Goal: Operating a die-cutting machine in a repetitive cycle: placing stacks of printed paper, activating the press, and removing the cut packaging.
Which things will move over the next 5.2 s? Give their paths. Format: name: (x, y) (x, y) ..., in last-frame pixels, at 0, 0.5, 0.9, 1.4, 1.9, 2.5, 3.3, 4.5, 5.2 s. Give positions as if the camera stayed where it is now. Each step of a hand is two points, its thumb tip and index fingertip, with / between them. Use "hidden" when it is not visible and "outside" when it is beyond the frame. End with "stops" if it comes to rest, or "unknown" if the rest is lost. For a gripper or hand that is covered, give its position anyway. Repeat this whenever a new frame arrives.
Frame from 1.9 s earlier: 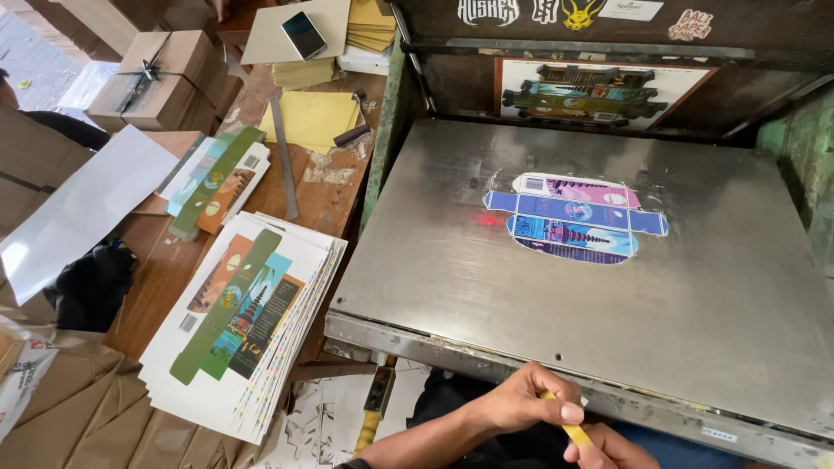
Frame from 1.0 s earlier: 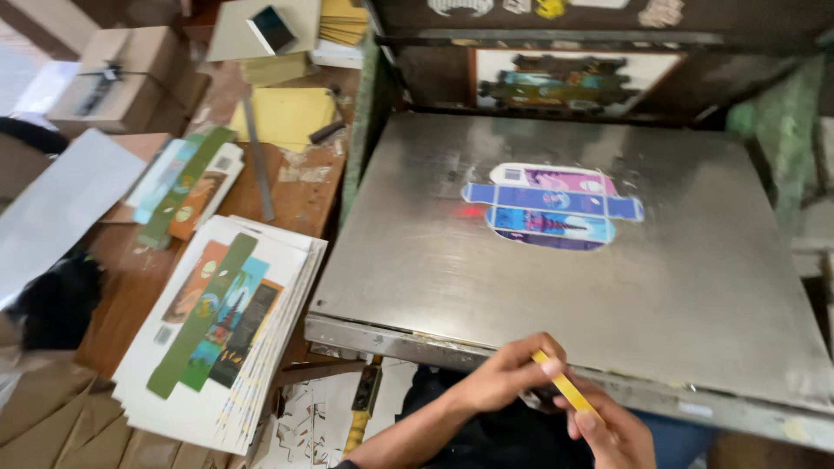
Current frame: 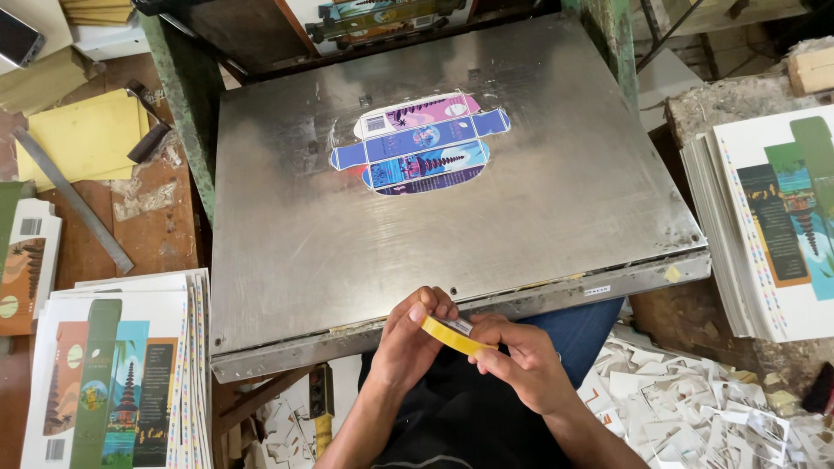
yellow tape roll: (457, 335) (459, 319) (460, 324) (457, 330) (462, 336) (459, 333) (468, 319) stops
left hand: (421, 308)/(431, 313) (462, 315)/(456, 316) (457, 307)/(453, 317) (446, 313)/(443, 322) (461, 329)/(445, 326) (428, 293)/(441, 315) (431, 286)/(458, 301) (452, 306)/(461, 277) (447, 300)/(465, 291)
right hand: (478, 352)/(482, 370) (483, 322)/(472, 338) (483, 333)/(459, 335) (483, 345)/(465, 339) (480, 348)/(479, 360) (496, 349)/(478, 346) (502, 342)/(488, 325) (492, 343)/(477, 332) (485, 344)/(475, 328)

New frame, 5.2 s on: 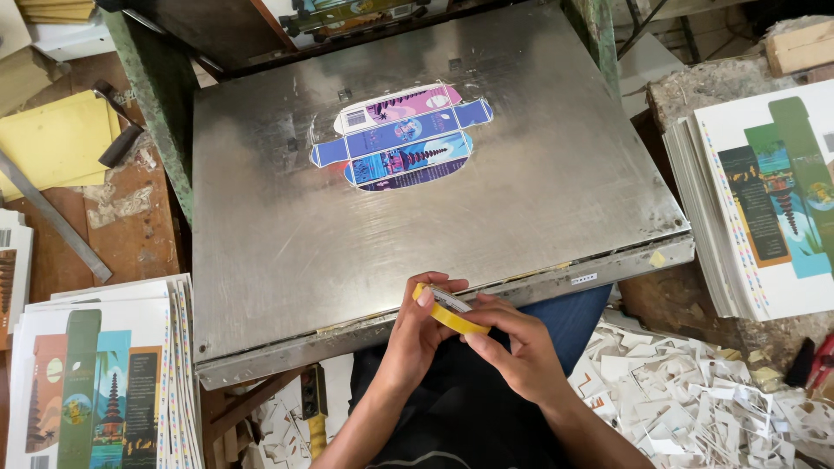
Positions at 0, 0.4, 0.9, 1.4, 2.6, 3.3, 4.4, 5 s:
yellow tape roll: (451, 310) (452, 310) (463, 332) (465, 326) (456, 308) (459, 312) (473, 332) (459, 330)
left hand: (429, 293)/(448, 283) (441, 302)/(447, 286) (456, 325)/(460, 305) (429, 286)/(487, 309) (412, 279)/(468, 296) (417, 283)/(438, 275) (448, 319)/(456, 314) (416, 293)/(441, 305)
right hand: (469, 335)/(459, 320) (473, 337)/(466, 330) (471, 351)/(467, 360) (495, 363)/(474, 333) (498, 335)/(488, 326) (484, 333)/(490, 327) (509, 360)/(510, 355) (499, 362)/(507, 358)

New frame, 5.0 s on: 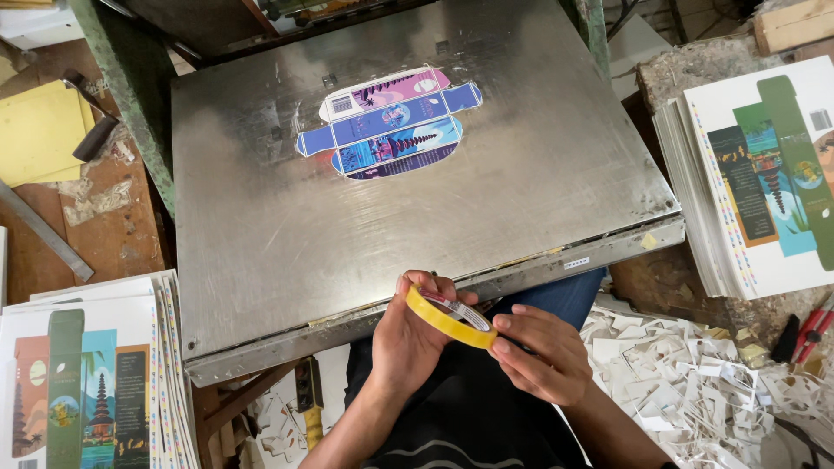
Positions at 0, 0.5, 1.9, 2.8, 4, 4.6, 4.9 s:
yellow tape roll: (451, 317) (453, 300) (452, 300) (461, 314) (458, 318) (462, 322) (476, 299)
left hand: (406, 280)/(432, 291) (396, 275)/(423, 265) (417, 279)/(454, 269) (440, 284)/(465, 289) (450, 309)/(457, 302) (462, 317)/(455, 318) (459, 333)/(481, 327)
right hand: (492, 347)/(499, 343) (494, 332)/(494, 325) (483, 328)/(458, 321) (485, 335)/(457, 334) (488, 337)/(465, 350) (481, 335)/(482, 357) (482, 306)/(518, 276)

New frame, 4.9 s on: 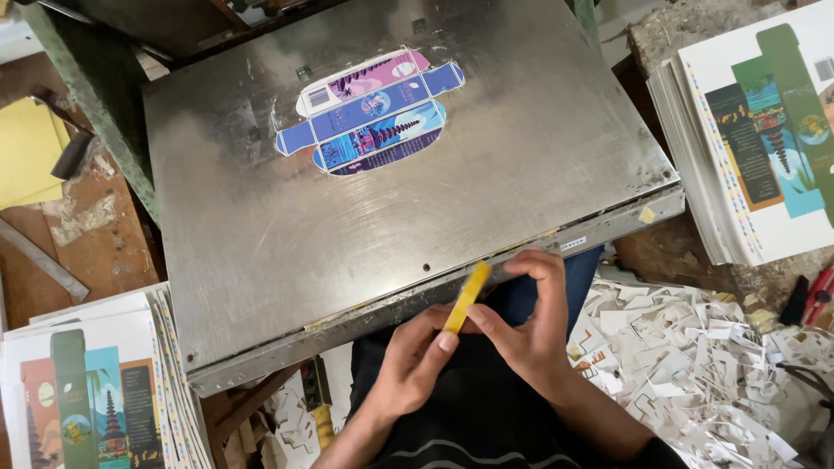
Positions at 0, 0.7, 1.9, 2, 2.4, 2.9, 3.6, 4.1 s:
yellow tape roll: (467, 298) (459, 291) (456, 292) (457, 296) (460, 299) (455, 288) (462, 296) (449, 292)
left hand: (450, 336)/(474, 326) (484, 341)/(486, 334) (485, 336)/(483, 321) (489, 337)/(488, 335) (491, 339)/(488, 320) (499, 339)/(490, 299) (492, 333)/(479, 330) (482, 321)/(460, 338)
right hand: (473, 305)/(508, 270) (476, 324)/(450, 331) (479, 321)/(447, 328) (481, 319)/(453, 335) (487, 326)/(450, 333) (480, 312)/(468, 300) (506, 318)/(505, 301) (499, 297)/(496, 292)

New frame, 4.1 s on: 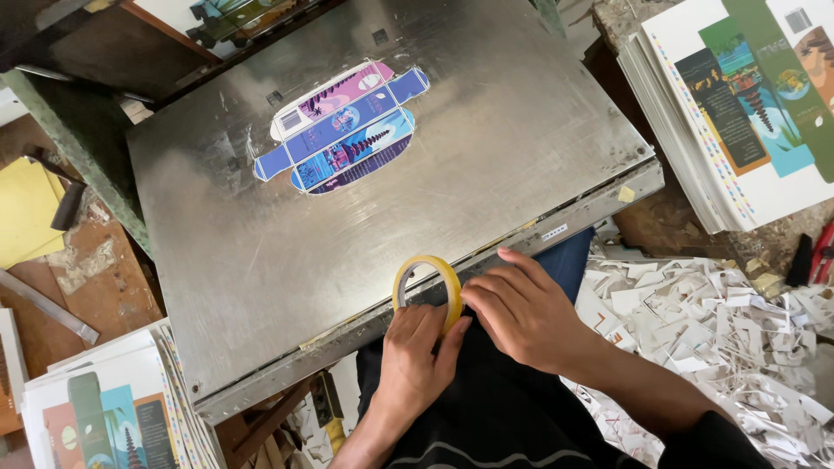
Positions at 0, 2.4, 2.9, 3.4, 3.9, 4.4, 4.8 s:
yellow tape roll: (426, 294) hidden (511, 260) (499, 266) (407, 197) (311, 172) (320, 150)
red utility knife: (822, 248) outside outside (621, 178) (399, 137) (244, 73) (231, 60)
right hand: (471, 295)/(468, 290) (812, 245)/outside outside (576, 202)/(568, 177) (407, 175)/(437, 170) (283, 109)/(302, 105) (267, 98)/(279, 91)

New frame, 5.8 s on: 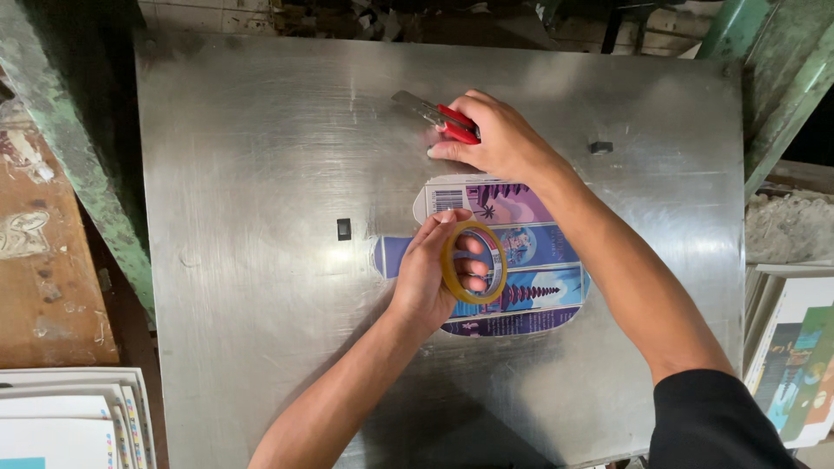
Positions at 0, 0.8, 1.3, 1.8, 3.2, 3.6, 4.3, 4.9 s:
yellow tape roll: (473, 262) (474, 260) (470, 257) (481, 274) (478, 277) (477, 275) (480, 272) (485, 312)
red utility knife: (446, 120) (490, 158) (477, 165) (514, 175) (533, 167) (506, 139) (459, 158) (476, 190)
left hand: (448, 219)/(466, 215) (447, 220)/(448, 193) (443, 220)/(443, 190) (470, 232)/(484, 204) (481, 238)/(503, 213) (481, 235)/(507, 213) (484, 237)/(506, 209) (506, 296)/(545, 279)
right hand: (431, 158)/(447, 129) (488, 170)/(477, 144) (482, 169)/(472, 158) (508, 195)/(504, 156) (497, 175)/(500, 172) (469, 154)/(509, 130) (451, 163)/(470, 153) (476, 192)/(439, 176)

